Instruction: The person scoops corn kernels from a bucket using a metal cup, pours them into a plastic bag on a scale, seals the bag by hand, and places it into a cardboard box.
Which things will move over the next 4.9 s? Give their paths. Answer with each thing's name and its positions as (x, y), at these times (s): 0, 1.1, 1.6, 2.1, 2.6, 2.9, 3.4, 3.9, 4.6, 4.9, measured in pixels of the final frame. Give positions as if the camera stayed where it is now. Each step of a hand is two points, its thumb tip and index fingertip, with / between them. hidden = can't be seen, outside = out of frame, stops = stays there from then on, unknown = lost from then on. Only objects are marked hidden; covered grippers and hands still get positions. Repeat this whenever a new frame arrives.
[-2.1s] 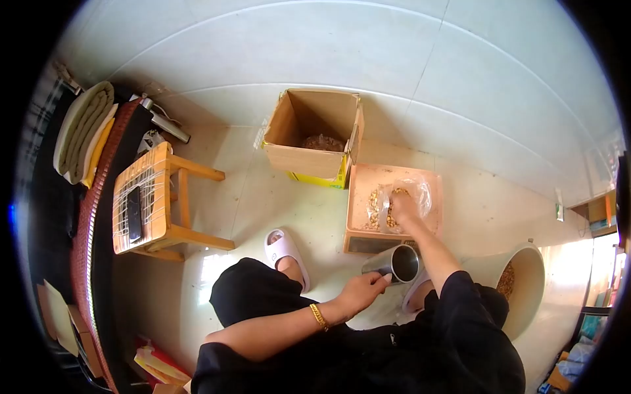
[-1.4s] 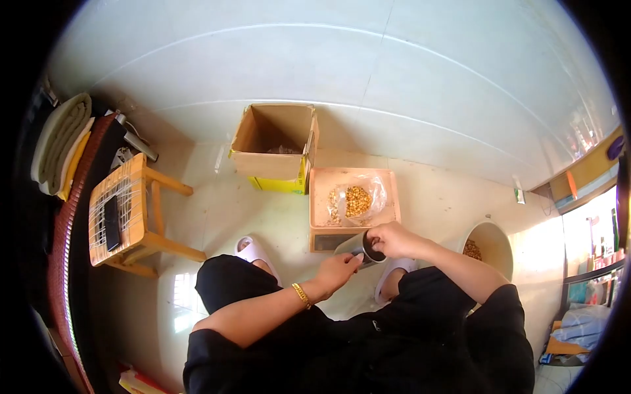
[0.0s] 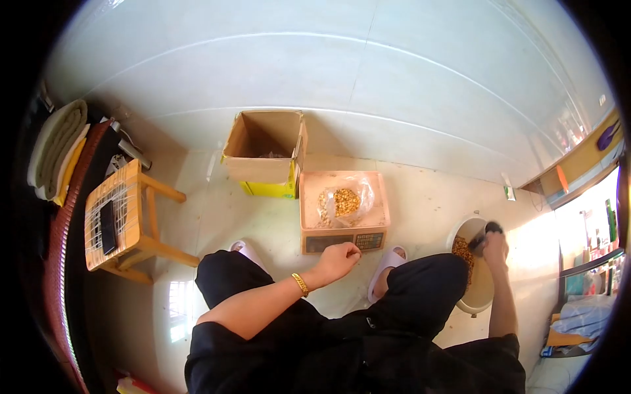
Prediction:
clear plastic bag of corn kernels: (344, 203) (344, 203) (344, 203) (358, 198) (348, 201) (351, 204) (353, 201) (350, 200) (350, 205) (347, 206)
left hand: (358, 255)/(357, 253) (368, 256)/(365, 256) (366, 268)/(362, 267) (366, 198)/(360, 183) (312, 199)/(304, 191) (334, 211)/(331, 204) (334, 200)/(335, 198) (332, 193)/(330, 190) (339, 206)/(341, 200) (347, 201)/(345, 190)
right hand: (488, 241)/(488, 241) (399, 168)/(398, 165) (362, 215)/(363, 216) (368, 205)/(373, 199) (373, 203)/(372, 196) (373, 207)/(376, 199) (387, 189)/(384, 191) (368, 187)/(370, 172) (342, 205)/(344, 214) (351, 199)/(347, 205)

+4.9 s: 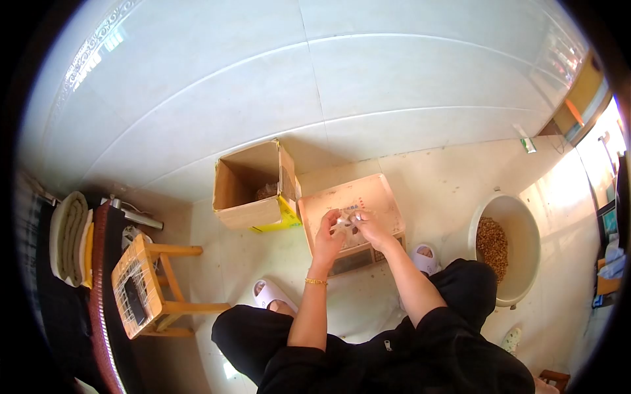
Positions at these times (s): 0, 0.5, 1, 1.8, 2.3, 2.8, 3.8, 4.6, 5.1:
clear plastic bag of corn kernels: (347, 228) (347, 227) (345, 229) (352, 224) (354, 224) (352, 221) (353, 227) (335, 219) (253, 172)
left hand: (343, 225)/(338, 213) (345, 227)/(346, 229) (328, 218)/(330, 218) (352, 223)/(353, 218) (352, 228)/(352, 222) (350, 226)/(349, 226) (340, 231)/(343, 227) (328, 213)/(329, 208) (245, 158)/(243, 152)
right hand: (350, 219)/(348, 225) (354, 224)/(350, 216) (353, 223)/(355, 220) (348, 227)/(345, 224) (358, 216)/(355, 220) (356, 225)/(355, 218) (356, 231)/(358, 226) (367, 228)/(365, 227) (363, 234)/(361, 235)

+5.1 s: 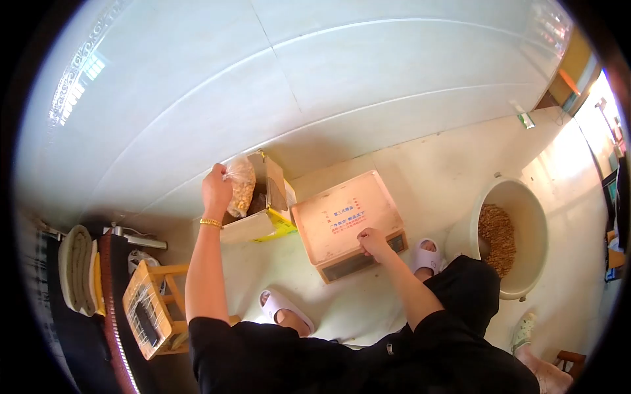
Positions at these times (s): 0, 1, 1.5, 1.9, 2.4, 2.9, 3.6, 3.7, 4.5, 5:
clear plastic bag: hidden hidden hidden hidden hidden hidden hidden hidden (457, 286) (439, 271)
left hand: (227, 177)/(224, 171) (333, 332)/(341, 314) (326, 305)/(322, 294) (326, 301)/(325, 293) (322, 311)/(323, 296) (325, 307)/(327, 292) (326, 303)/(327, 289) (326, 304)/(329, 289) (332, 303)/(334, 289) (328, 306)/(330, 294)
right hand: (359, 237)/(358, 238) (354, 210)/(354, 202) outside outside (496, 300)/(496, 294) (449, 306)/(454, 301) (453, 290)/(452, 292) (457, 294)/(456, 294) (456, 291)/(465, 285) (440, 277)/(444, 274)

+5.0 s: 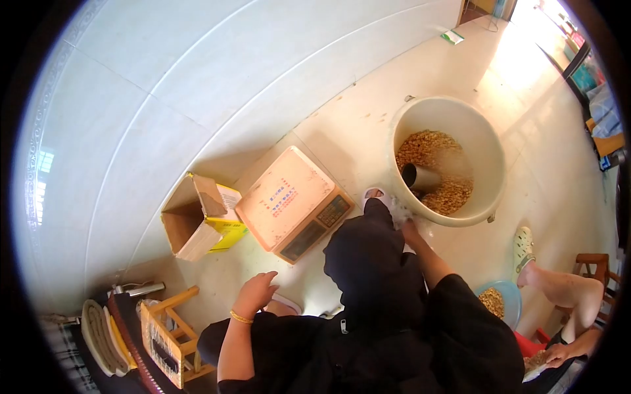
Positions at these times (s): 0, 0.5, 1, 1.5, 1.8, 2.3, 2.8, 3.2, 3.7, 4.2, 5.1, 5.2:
clear plastic bag: (400, 217) (411, 223) (450, 246) (238, 257) (237, 231) (232, 214) (234, 267) (267, 248) (242, 258) (229, 260) (247, 248) (257, 251)
left hand: (276, 287)/(276, 275) (277, 286)/(276, 273) (273, 286)/(272, 272) (242, 270)/(243, 244) (238, 242)/(232, 230) (200, 237)/(207, 239) (200, 254)/(207, 251) (230, 242)/(229, 238) (192, 243)/(200, 231) (201, 248)/(207, 233) (188, 251)/(188, 235) (206, 248)/(209, 234)
right hand: (403, 223)/(407, 218) (423, 229)/(427, 226) (461, 248)/(461, 246) (275, 273)/(277, 261) (234, 232)/(232, 219) (269, 175)/(258, 157) (245, 229)/(235, 214) (233, 229)/(233, 227) (255, 244)/(249, 235) (246, 268)/(240, 263) (288, 256)/(283, 244) (299, 257)/(299, 250)

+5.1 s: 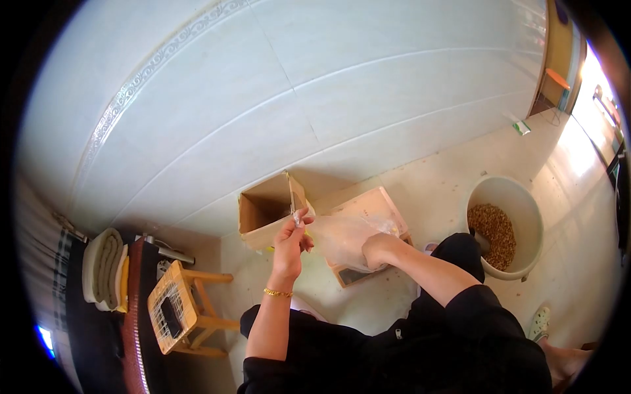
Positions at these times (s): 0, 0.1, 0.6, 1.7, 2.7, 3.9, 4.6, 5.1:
clear plastic bag: (347, 242) (351, 249) (341, 252) (350, 243) (341, 241) (367, 225) (368, 223) (375, 223)
left hand: (301, 223)/(305, 210) (312, 229)/(316, 220) (321, 230)/(327, 222) (299, 223)/(304, 213) (309, 226)/(312, 215) (326, 215)/(331, 204) (341, 216)/(343, 207) (344, 217)/(347, 209)
right hand: (372, 263)/(368, 254) (379, 267)/(379, 263) (366, 240)/(367, 234) (363, 209)/(353, 211) (368, 214)/(357, 218) (457, 171)/(447, 163) (467, 240)/(474, 241) (490, 220)/(492, 224)

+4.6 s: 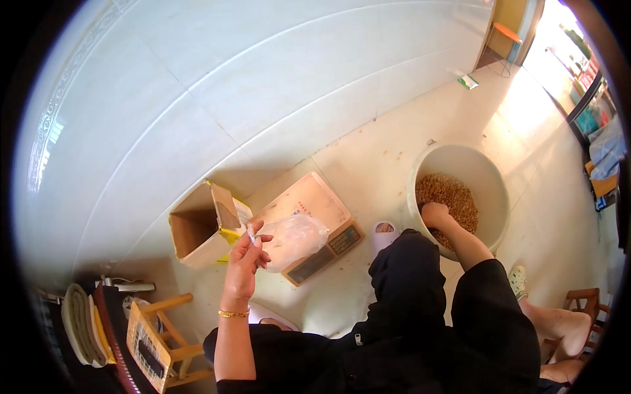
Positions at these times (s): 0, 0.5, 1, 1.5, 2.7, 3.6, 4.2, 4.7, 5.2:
metal cup: (426, 214) (426, 214) (434, 202) (439, 196) (429, 218) (458, 193) (284, 242) (297, 208) (291, 201)
clear plastic bag: (294, 239) (302, 237) (301, 241) (302, 237) hidden (296, 246) (274, 272) (280, 242) (279, 234)
right hand: (421, 219)/(429, 218) (445, 193)/(448, 195) (427, 219)/(433, 214) (433, 196)/(440, 199) (425, 225)/(433, 224) (475, 199)/(468, 204) (304, 232)/(314, 244) (294, 214)/(300, 210) (294, 220)/(296, 218)

